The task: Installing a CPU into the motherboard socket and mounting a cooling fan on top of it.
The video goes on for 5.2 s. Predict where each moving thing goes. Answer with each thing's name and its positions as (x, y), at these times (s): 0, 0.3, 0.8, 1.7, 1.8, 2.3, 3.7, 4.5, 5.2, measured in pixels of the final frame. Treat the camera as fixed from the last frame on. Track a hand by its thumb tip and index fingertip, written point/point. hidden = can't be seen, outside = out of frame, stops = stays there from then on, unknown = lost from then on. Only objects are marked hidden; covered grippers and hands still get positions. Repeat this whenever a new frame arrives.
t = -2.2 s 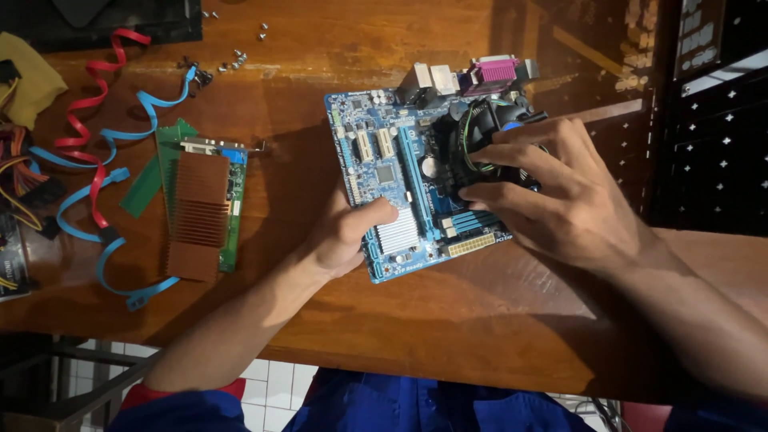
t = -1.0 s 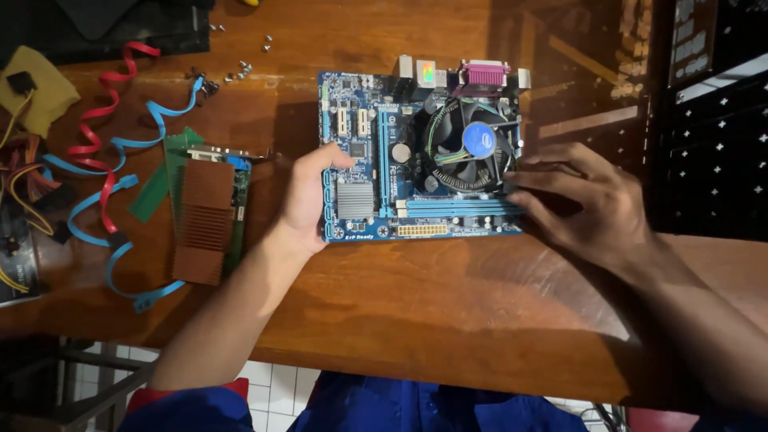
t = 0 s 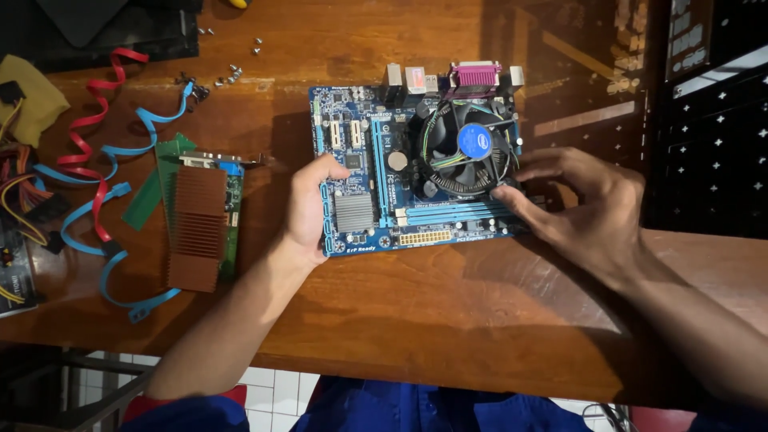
blue motherboard with CPU cooling fan: (418, 163) (417, 161) (422, 162) (428, 161) (429, 157) (455, 135) (440, 149) (432, 151) (429, 154)
left hand: (343, 166)/(327, 184) (347, 170)/(346, 177) (343, 164)/(365, 162) (339, 155)/(362, 153) (330, 145)/(355, 148) (300, 133)/(375, 141) (321, 133)/(360, 138) (365, 145)/(370, 136) (374, 158)/(372, 142)
right hand: (501, 194)/(518, 178) (504, 195)/(518, 176) (512, 191)/(518, 158) (530, 224)/(510, 149) (549, 212)/(518, 144) (560, 168)/(560, 96) (548, 197)/(532, 139) (519, 223)/(504, 181) (584, 147)/(583, 114)

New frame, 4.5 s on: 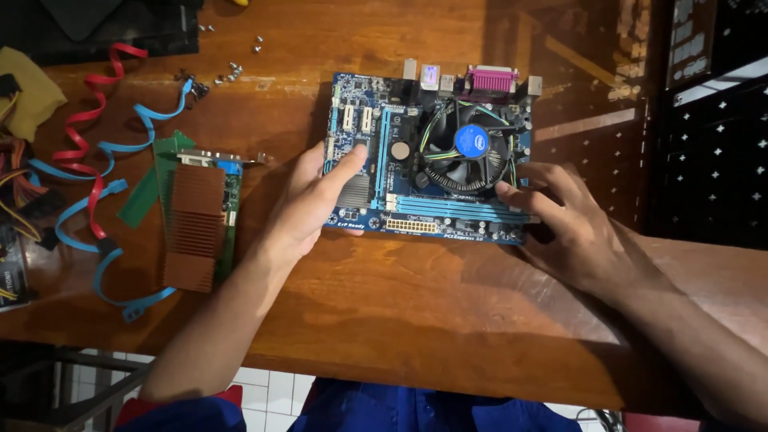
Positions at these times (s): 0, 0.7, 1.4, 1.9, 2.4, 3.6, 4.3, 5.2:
blue motherboard with CPU cooling fan: (430, 157) (427, 160) (447, 204) (435, 237) (430, 249) (427, 256) stops
left hand: (363, 150)/(368, 140) (371, 163)/(370, 146) (382, 189)/(345, 202) (373, 184)/(366, 189) (419, 241)/(380, 189) (421, 235)/(375, 197) stops
right hand: (516, 230)/(502, 188) (581, 157)/(581, 124) (540, 193)/(541, 146) (520, 220)/(514, 176) (511, 229)/(500, 181) (553, 188)/(555, 180) (501, 228)/(495, 211) (503, 231)/(489, 211)

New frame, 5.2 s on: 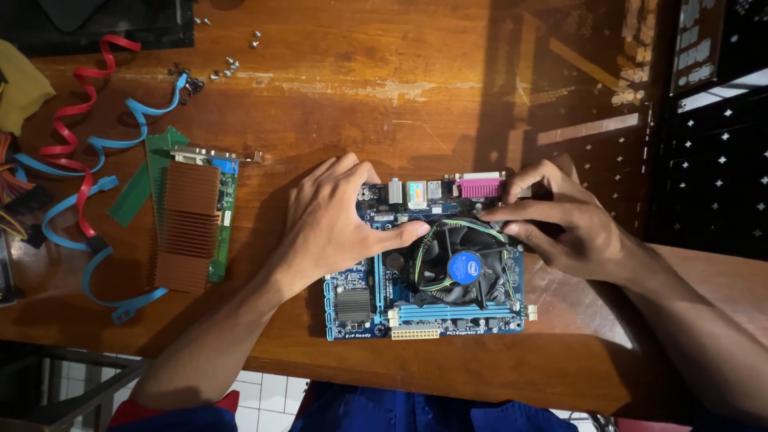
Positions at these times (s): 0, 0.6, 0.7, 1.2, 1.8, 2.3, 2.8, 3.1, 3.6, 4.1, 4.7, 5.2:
left hand: (422, 233)/(374, 196) (422, 234)/(374, 196) (421, 233)/(374, 196) (429, 248)/(376, 199) (409, 218)/(378, 191) (405, 242)/(374, 197) (424, 278)/(362, 178) (425, 276)/(365, 170) (426, 277)/(368, 169) (426, 272)/(368, 164) (420, 283)/(373, 185) (425, 273)/(375, 192)
right hand: (505, 233)/(492, 212) (507, 237)/(497, 211) (505, 236)/(500, 212) (504, 232)/(493, 216) (499, 232)/(491, 214) (445, 241)/(431, 220) (449, 231)/(414, 232) (444, 241)/(409, 235) (447, 237)/(420, 233) (400, 238)/(434, 218) (407, 239)/(437, 230) (509, 229)/(500, 162)

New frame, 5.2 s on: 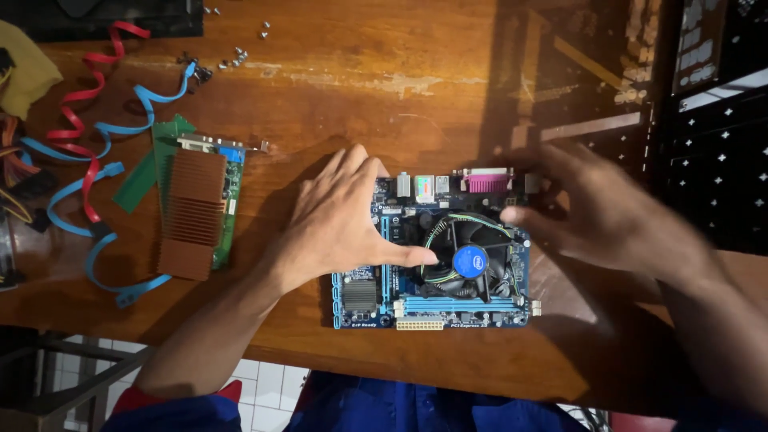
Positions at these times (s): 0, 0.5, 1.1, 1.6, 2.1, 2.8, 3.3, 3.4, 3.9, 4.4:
left hand: (429, 263)/(380, 183) (431, 230)/(384, 185) (430, 216)/(383, 185) (426, 211)/(383, 183) (412, 195)/(379, 180) (411, 196)/(379, 178) (429, 218)/(381, 182) (428, 217)/(380, 182) (427, 215)/(380, 181) (431, 223)/(382, 188)
right hand: (513, 220)/(505, 155) (508, 219)/(506, 173) (509, 222)/(507, 179) (507, 215)/(501, 167) (459, 299)/(459, 231) (453, 285)/(460, 238) (467, 288)/(464, 230) (505, 250)/(516, 221) (503, 206)/(518, 159) (506, 216)/(502, 159)

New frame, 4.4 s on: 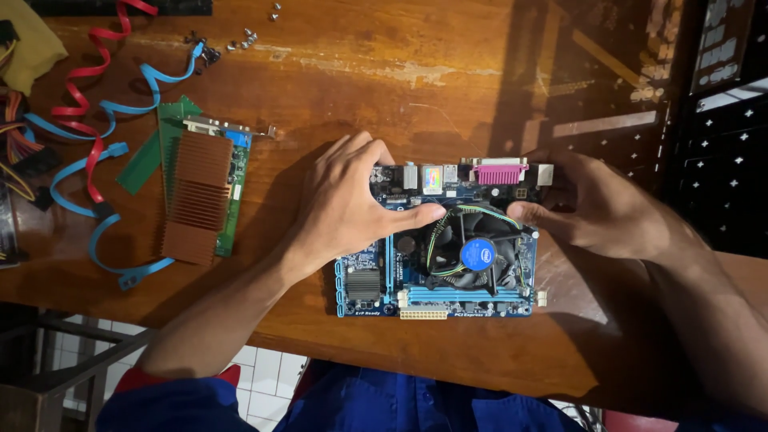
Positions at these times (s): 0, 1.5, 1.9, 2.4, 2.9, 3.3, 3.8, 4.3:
left hand: (438, 216)/(389, 179) (432, 211)/(385, 175) (423, 205)/(388, 168) (427, 206)/(383, 175) (415, 192)/(388, 167) (406, 192)/(390, 170) (432, 250)/(374, 141) (433, 248)/(372, 144)
right hand: (513, 212)/(512, 155) (507, 204)/(509, 160) (513, 201)/(511, 154) (510, 205)/(510, 162) (536, 175)/(541, 127) (425, 206)/(428, 201) (420, 205)/(443, 199) (416, 205)/(440, 203)

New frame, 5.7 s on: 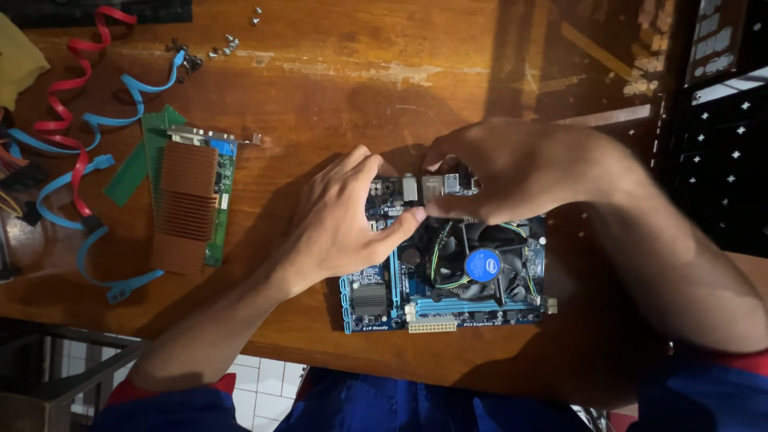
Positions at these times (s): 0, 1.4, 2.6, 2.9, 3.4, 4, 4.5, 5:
left hand: (420, 214)/(387, 187) (415, 196)/(384, 182) (398, 179)/(381, 183) (399, 181)/(382, 182) (402, 182)/(382, 182) (432, 235)/(385, 179) (439, 241)/(390, 180) (435, 230)/(391, 181)
right hand: (430, 210)/(424, 172) (509, 210)/(496, 163) (413, 208)/(445, 199) (409, 213)/(440, 201) (426, 200)/(444, 212) (536, 201)/(533, 191) (511, 217)/(514, 165) (536, 205)/(515, 160)

